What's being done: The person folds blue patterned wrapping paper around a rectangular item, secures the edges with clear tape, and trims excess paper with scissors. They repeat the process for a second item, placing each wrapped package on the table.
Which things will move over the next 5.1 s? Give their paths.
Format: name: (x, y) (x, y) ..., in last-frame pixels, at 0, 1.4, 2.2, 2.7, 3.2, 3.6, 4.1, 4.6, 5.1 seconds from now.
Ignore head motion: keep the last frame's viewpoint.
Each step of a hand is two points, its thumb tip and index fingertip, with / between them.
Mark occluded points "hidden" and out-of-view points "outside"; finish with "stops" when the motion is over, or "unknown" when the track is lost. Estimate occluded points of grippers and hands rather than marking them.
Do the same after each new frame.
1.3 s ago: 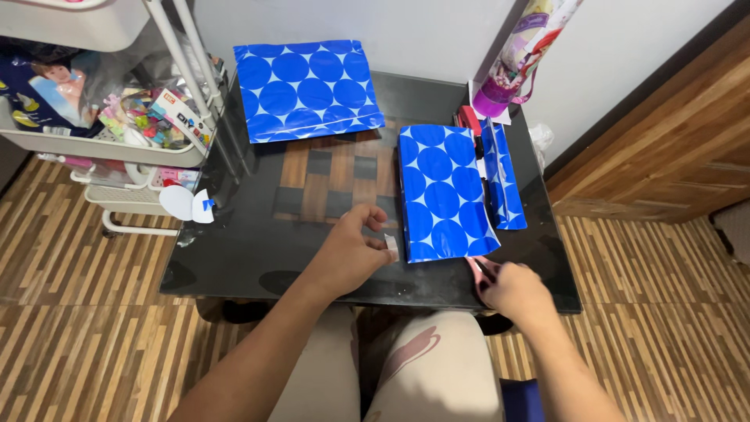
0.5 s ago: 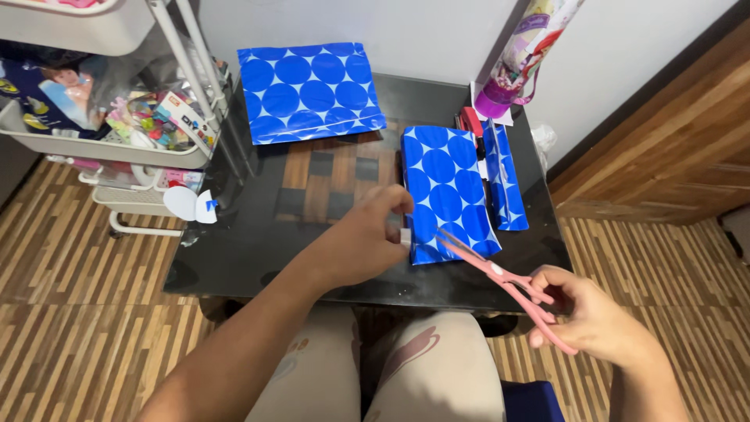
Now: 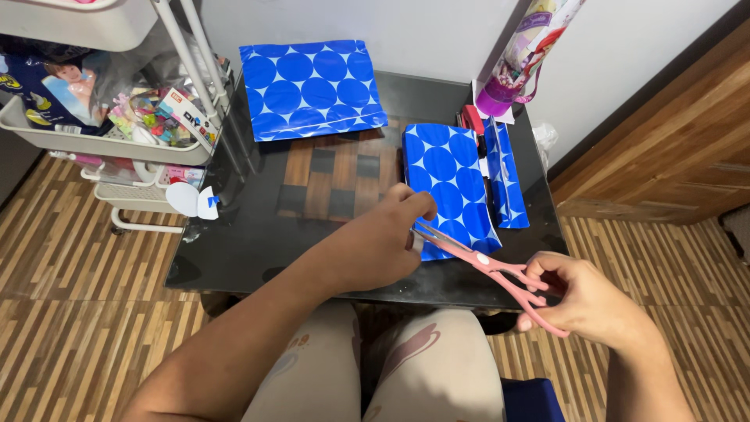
pink scissors: (485, 263) (463, 194) (450, 206) (451, 206) (451, 210) (451, 218) (465, 211) (472, 254) (463, 251)
small roll of clear tape: (417, 243) (412, 260) (409, 257) (410, 254) (407, 250) (407, 250) (403, 229) (392, 232) (395, 233)
left hand: (414, 256)/(434, 220) (409, 234)/(405, 233) (405, 254)/(408, 228) (403, 248)/(409, 228) (400, 250)/(405, 229) (403, 236)/(406, 212) (411, 242)/(419, 183) (388, 239)/(419, 193) (396, 242)/(424, 192)
right hand: (514, 326)/(529, 295) (427, 252)/(428, 229) (418, 253)/(423, 233) (415, 247)/(418, 234) (414, 245)/(425, 241) (416, 250)/(424, 243) (456, 260)/(450, 251) (507, 313)/(531, 287) (497, 306)/(521, 281)

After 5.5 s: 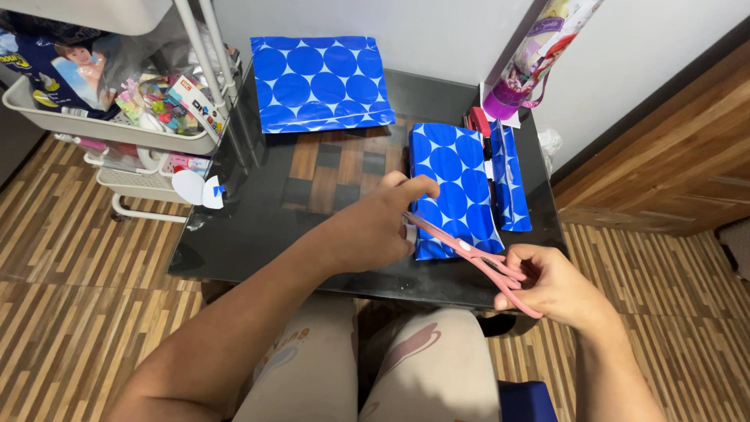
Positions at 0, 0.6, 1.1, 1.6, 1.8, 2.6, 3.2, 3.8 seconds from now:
pink scissors: (469, 251) (371, 240) (352, 256) stops
small roll of clear tape: (410, 233) hidden hidden (294, 228) (294, 228) (294, 228) (294, 228) hidden
blue patterned paper bag: (454, 190) (454, 190) (454, 190) (456, 193) (458, 185) (457, 230) (453, 229) (449, 238)
left hand: (411, 245)/(438, 195) (323, 233)/(333, 180) (305, 240)/(305, 188) (370, 235)/(368, 218) (378, 237)/(374, 219) (454, 186)/(463, 132) (443, 172)/(445, 165) (432, 178)/(428, 166)
right hand: (494, 305)/(520, 285) (386, 277)/(402, 277) (376, 264)/(367, 240) (436, 259)/(422, 235) (440, 243)/(431, 219) (469, 183)/(469, 174) (459, 182)/(461, 170) (446, 178)/(447, 163)

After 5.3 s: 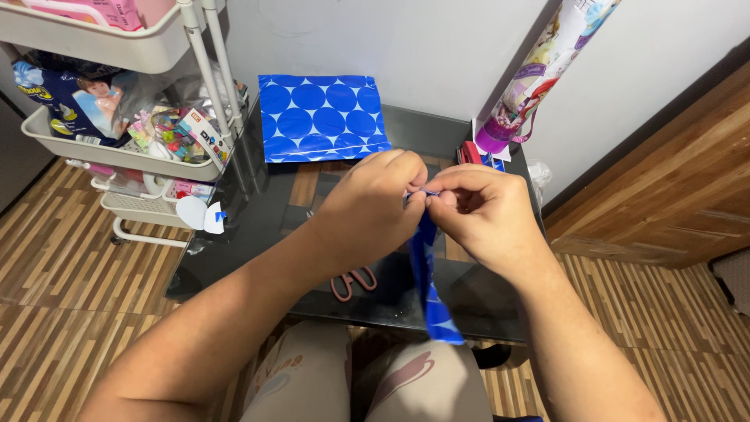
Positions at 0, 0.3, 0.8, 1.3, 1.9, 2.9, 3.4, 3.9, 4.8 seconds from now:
blue patterned paper bag: (429, 264) (434, 260) (422, 263) (428, 260) (422, 264) (422, 271) (421, 226) (411, 225) (408, 217)
left hand: (420, 198)/(415, 186) (421, 196)/(418, 184) (414, 181)/(411, 181) (418, 183)/(416, 185) (419, 195)/(419, 200) (408, 212)/(400, 217) (357, 166)/(360, 159) (348, 251)/(347, 248) (426, 245)/(409, 241)
right hand: (428, 201)/(425, 191) (434, 200)/(427, 188) (430, 206)/(425, 193) (423, 205)/(420, 194) (427, 212)/(433, 204) (424, 205)/(432, 193) (484, 228)/(485, 211) (459, 257)/(453, 255) (432, 252)/(432, 251)

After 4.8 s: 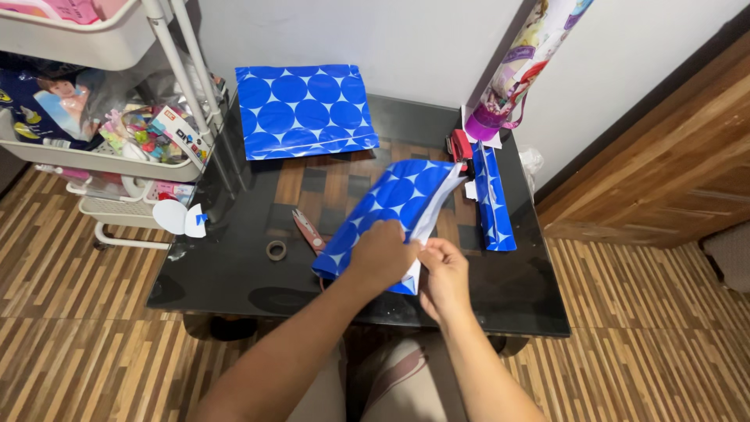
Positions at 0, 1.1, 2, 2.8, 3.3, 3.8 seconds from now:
blue patterned paper bag: (389, 220) (389, 245) (624, 355) stops
pink Kleenfant baby wipes pack: (172, 191) (172, 191) (172, 191) (317, 259) hidden hidden
white round paper scraps: (179, 218) (179, 218) (179, 218) (404, 325) (372, 357) hidden
left hand: (415, 243)/(398, 239) (390, 261)/(383, 244) (298, 256)/(296, 258) (315, 270)/(317, 265) (301, 260)/(300, 249) (305, 243)/(303, 232)
right hand: (421, 249)/(422, 248) (457, 238)/(443, 220) (307, 281)/(315, 255) (402, 283)/(395, 279) (393, 340)/(395, 337) (358, 352)/(355, 342)

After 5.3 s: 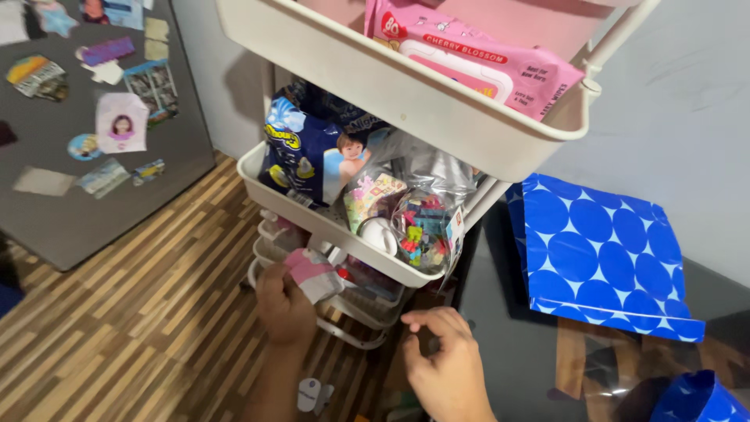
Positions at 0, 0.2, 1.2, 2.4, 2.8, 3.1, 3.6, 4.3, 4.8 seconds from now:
blue patterned paper bag: (696, 400) (696, 400) (696, 400) (696, 400) (696, 400) (696, 400) (427, 250) (425, 244) (417, 271)
pink Kleenfant baby wipes pack: (314, 274) (344, 291) (411, 284) (416, 297) (382, 296) (373, 256) (335, 281) (367, 266) (393, 233)
left hand: (288, 276)/(287, 268) (336, 282)/(333, 271) (379, 297)/(359, 276) (368, 291)/(369, 285) (329, 292)/(336, 295) (334, 251)/(342, 239) (300, 277)/(312, 267) (341, 261)/(342, 255) (393, 234)/(367, 232)
right hand: (412, 339)/(407, 321) (392, 333)/(405, 292) (428, 284)/(444, 255) (462, 261)/(461, 270) (434, 260)/(434, 266) (422, 210)/(420, 211) (406, 289)/(409, 250) (443, 232)/(446, 226) (427, 232)/(433, 239)

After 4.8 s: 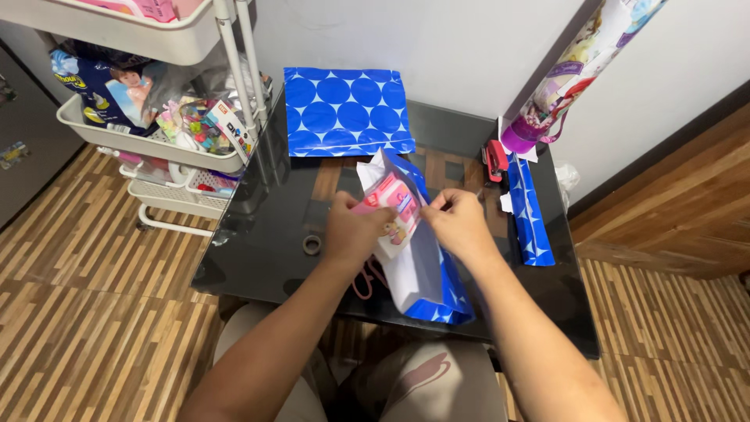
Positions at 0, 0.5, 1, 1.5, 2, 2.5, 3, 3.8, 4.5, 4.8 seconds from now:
blue patterned paper bag: (420, 246) (420, 251) (425, 244) (434, 248) (498, 253) (500, 244) (496, 246) (486, 257) (479, 261) (476, 261)
pink Kleenfant baby wipes pack: (391, 211) (412, 221) (441, 227) (473, 232) (509, 239) (486, 252) (465, 237) (472, 269) (469, 274) (477, 285)
left hand: (392, 212)/(365, 209) (428, 245)/(433, 241) (457, 239)/(458, 237) (461, 253)/(467, 245) (467, 280)/(477, 270) (411, 280)/(415, 246) (410, 227)/(417, 229) (388, 253)/(401, 247) (417, 247)/(420, 240) (432, 286)/(454, 265)
right hand: (426, 211)/(432, 218) (435, 215)/(433, 221) (470, 221)/(471, 217) (467, 246)/(466, 252) (496, 276)/(485, 250) (492, 282)/(499, 260) (518, 288)/(538, 257) (531, 323)/(555, 301) (529, 338)/(531, 319) (530, 335)/(536, 314)

